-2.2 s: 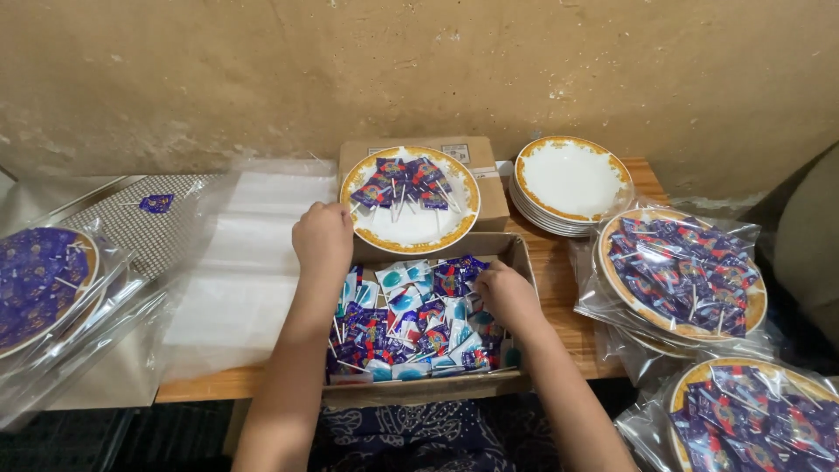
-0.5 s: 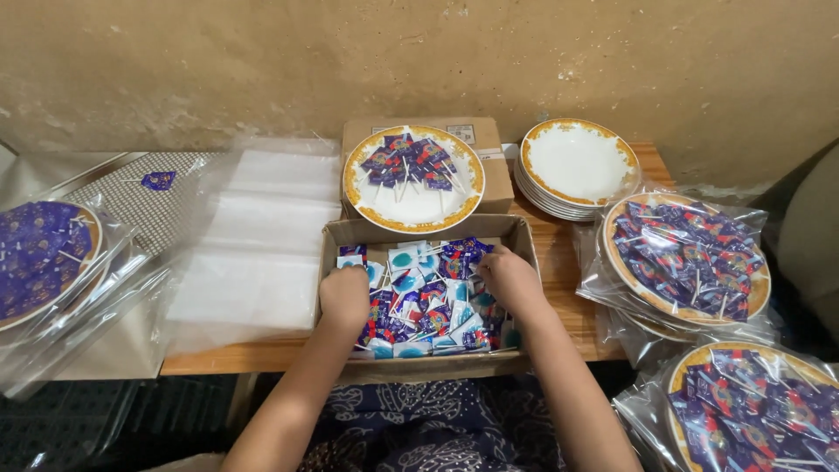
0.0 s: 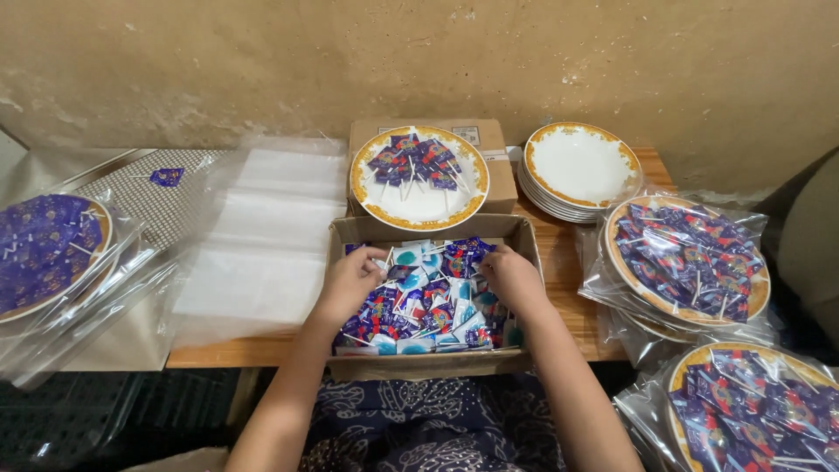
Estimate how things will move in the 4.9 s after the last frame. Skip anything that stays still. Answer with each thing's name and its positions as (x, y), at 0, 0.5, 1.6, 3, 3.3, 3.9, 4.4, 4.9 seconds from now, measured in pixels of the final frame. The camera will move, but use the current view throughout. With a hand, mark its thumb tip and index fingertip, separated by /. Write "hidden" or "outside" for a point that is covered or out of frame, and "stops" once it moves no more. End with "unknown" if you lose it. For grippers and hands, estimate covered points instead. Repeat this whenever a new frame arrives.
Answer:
purple wrapped lollipop: hidden hidden (440, 203) (438, 181) stops
purple wrapped lollipop: hidden hidden hidden hidden (402, 249) (422, 192) (414, 196) (414, 196)
left hand: (382, 273)/(384, 255) (361, 262)/(369, 256) (395, 290)/(399, 274) (391, 264)/(382, 238) (384, 260)/(380, 237) (378, 261)/(379, 242) (374, 264)/(379, 258) (384, 283)/(385, 272)
right hand: (484, 272)/(483, 271) (483, 272)/(481, 271) (466, 217)/(470, 216) (415, 275)/(401, 262) (423, 250)/(412, 244) (439, 202)/(442, 209) (415, 266)/(410, 267) (414, 279)/(410, 265)

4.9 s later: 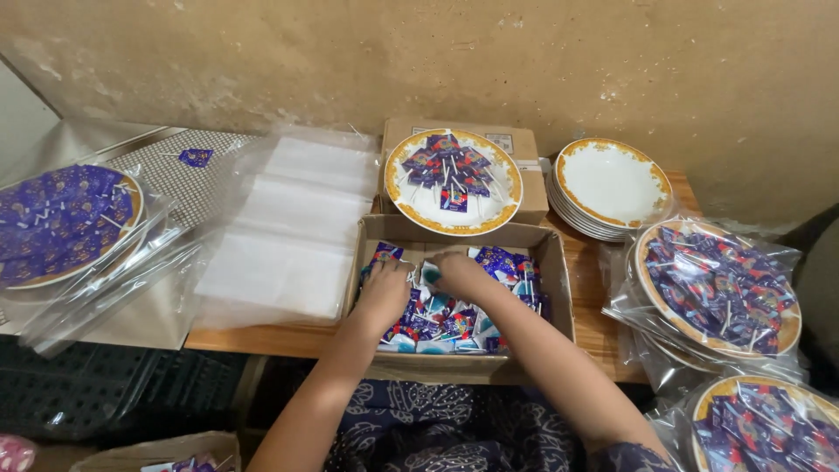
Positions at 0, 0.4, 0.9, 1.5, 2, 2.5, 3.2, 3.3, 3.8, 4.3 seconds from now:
purple wrapped lollipop: (431, 274) (443, 267) (518, 215) (497, 212) (478, 211) (476, 202) stops
purple wrapped lollipop: hidden hidden hidden (432, 256) (436, 254) (430, 251) (429, 217) (434, 214) (432, 200) (435, 200)
left hand: (409, 282)/(410, 271) (429, 301)/(426, 273) (432, 283)/(441, 266) (426, 266)/(428, 255) (438, 258)/(439, 243) (428, 254)/(439, 245) (425, 225)/(432, 221) (429, 222)/(435, 218) (444, 214)/(437, 209) (447, 269)/(445, 267)
right hand: (438, 282)/(435, 267) (443, 276)/(439, 256) (521, 218)/(530, 205) (495, 217)/(496, 214) (491, 220)/(483, 215) (477, 219)/(474, 208) (476, 224)/(477, 217) (477, 224)/(479, 218) (482, 225)/(485, 219) (483, 272)/(471, 260)

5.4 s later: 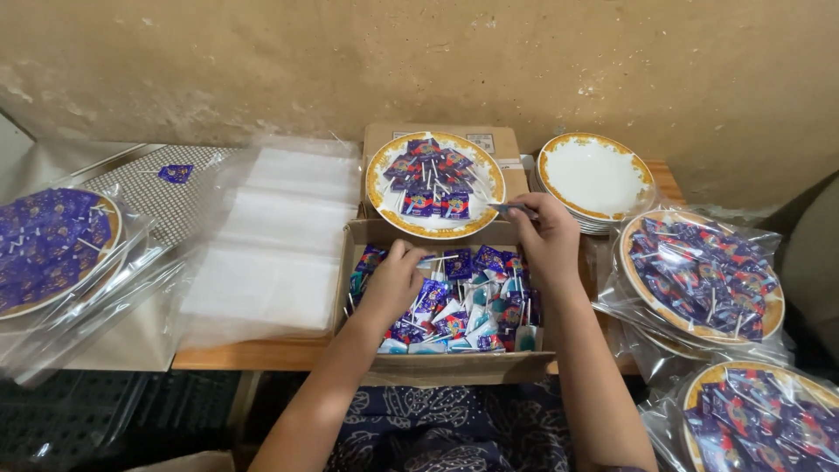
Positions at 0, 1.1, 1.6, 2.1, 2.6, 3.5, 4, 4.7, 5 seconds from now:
purple wrapped lollipop: (509, 208) (476, 204) stops
purple wrapped lollipop: (419, 261) (415, 243) (391, 211) (394, 209) (404, 198) stops
purple wrapped lollipop: hidden hidden hidden hidden hidden hidden (463, 278) (517, 217) (492, 209)
purple wrapped lollipop: hidden hidden hidden hidden hidden hidden (442, 291) (399, 263) (387, 258)
left hand: (418, 273)/(430, 257) (411, 249)/(414, 245) (385, 227)/(397, 216) (386, 222)/(399, 213) (404, 212)/(405, 211) (428, 307)/(435, 300) (439, 298)/(440, 274) (399, 268)/(396, 258) (385, 261)/(386, 253)
right hand: (503, 215)/(504, 206) (462, 225)/(469, 207) (474, 226)/(475, 213) (478, 226)/(477, 220) (480, 224)/(479, 222) (487, 327)/(481, 309) (459, 291)/(452, 272) (513, 221)/(510, 215) (499, 217)/(495, 211)

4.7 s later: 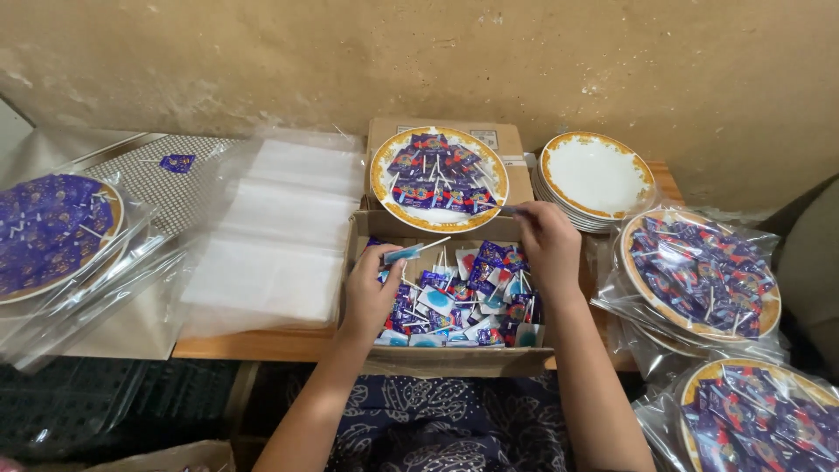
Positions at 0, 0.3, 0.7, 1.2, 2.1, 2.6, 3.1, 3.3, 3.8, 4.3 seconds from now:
purple wrapped lollipop: (519, 211) (495, 202) (480, 199) (475, 197) (476, 195) (476, 197) (476, 197) (476, 197) (476, 197) hidden
purple wrapped lollipop: (401, 254) (388, 249) (387, 247) (396, 208) (418, 191) stops
purple wrapped lollipop: hidden hidden hidden hidden hidden hidden hidden (435, 297) (502, 206) (462, 198)
left hand: (401, 259)/(398, 249) (387, 251)/(388, 244) (385, 250)/(389, 242) (392, 217)/(400, 211) (424, 197)/(424, 193) (403, 266)/(405, 267) (385, 266)/(385, 262) (391, 270)/(391, 271) (386, 270)/(386, 269) (403, 262)/(404, 247)
right hand: (515, 214)/(512, 209) (501, 211)/(497, 205) (482, 208)/(486, 196) (470, 216)/(480, 189) (467, 220)/(474, 201) (450, 266)/(450, 261) (440, 321)/(443, 307) (444, 309)/(442, 300) (498, 213)/(495, 204) (465, 205)/(460, 201)

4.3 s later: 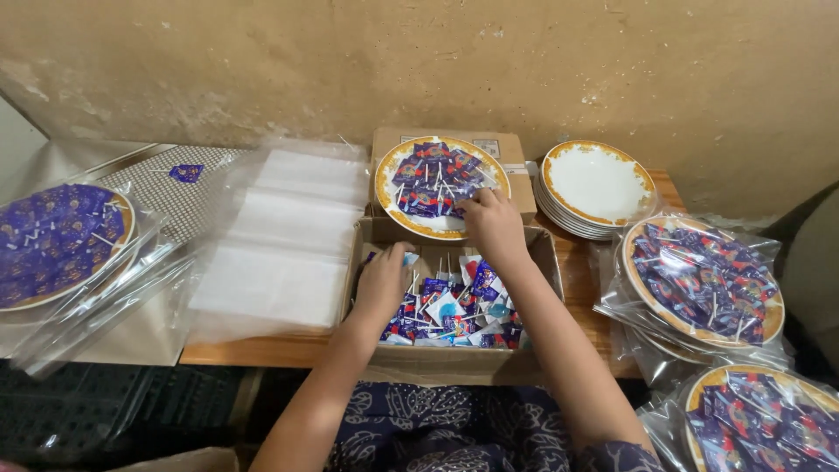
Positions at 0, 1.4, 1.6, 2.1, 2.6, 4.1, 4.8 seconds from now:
purple wrapped lollipop: (408, 260) (436, 205) (439, 205) (443, 202) (423, 203) stops
purple wrapped lollipop: hidden hidden hidden hidden hidden (397, 278) (412, 250)
purple wrapped lollipop: hidden hidden hidden hidden hidden (465, 257) (510, 221)
left hand: (407, 269)/(408, 254) (427, 208)/(439, 202) (432, 204)/(440, 200) (451, 212)/(448, 206) (420, 249)/(431, 242) (400, 268)/(404, 258) (400, 265)/(420, 250)
right hand: (468, 212)/(463, 209) (469, 209)/(473, 186) (467, 207)/(474, 186) (467, 211)/(467, 200) (473, 219)/(471, 216) (468, 260)/(462, 252) (513, 229)/(507, 217)

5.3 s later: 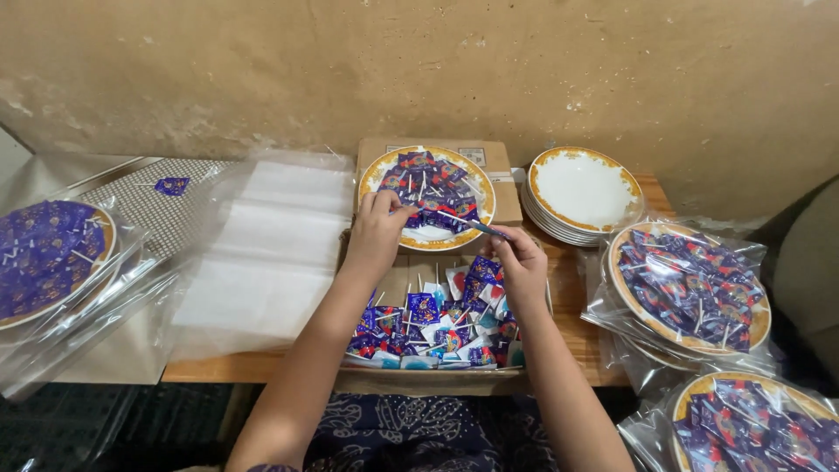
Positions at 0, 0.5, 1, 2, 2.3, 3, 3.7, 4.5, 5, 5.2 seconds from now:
purple wrapped lollipop: (488, 231) (488, 230) (494, 233) (447, 245) (446, 246) (432, 231) (430, 220) stops
left hand: (403, 215)/(412, 214) (413, 227)/(417, 226) (415, 221)/(417, 219) (410, 210)/(397, 201) (410, 217)/(405, 196) (368, 268)/(376, 257) (395, 316)/(399, 303) (375, 272)/(368, 251) stops
right hand: (496, 239)/(490, 227) (497, 240)/(492, 228) (499, 240)/(496, 229) (462, 252)/(455, 241) (461, 253)/(454, 241) (433, 240)/(437, 238) (441, 301)/(439, 297) (405, 326)/(388, 315) (423, 316)/(419, 312) (427, 301)/(421, 297)

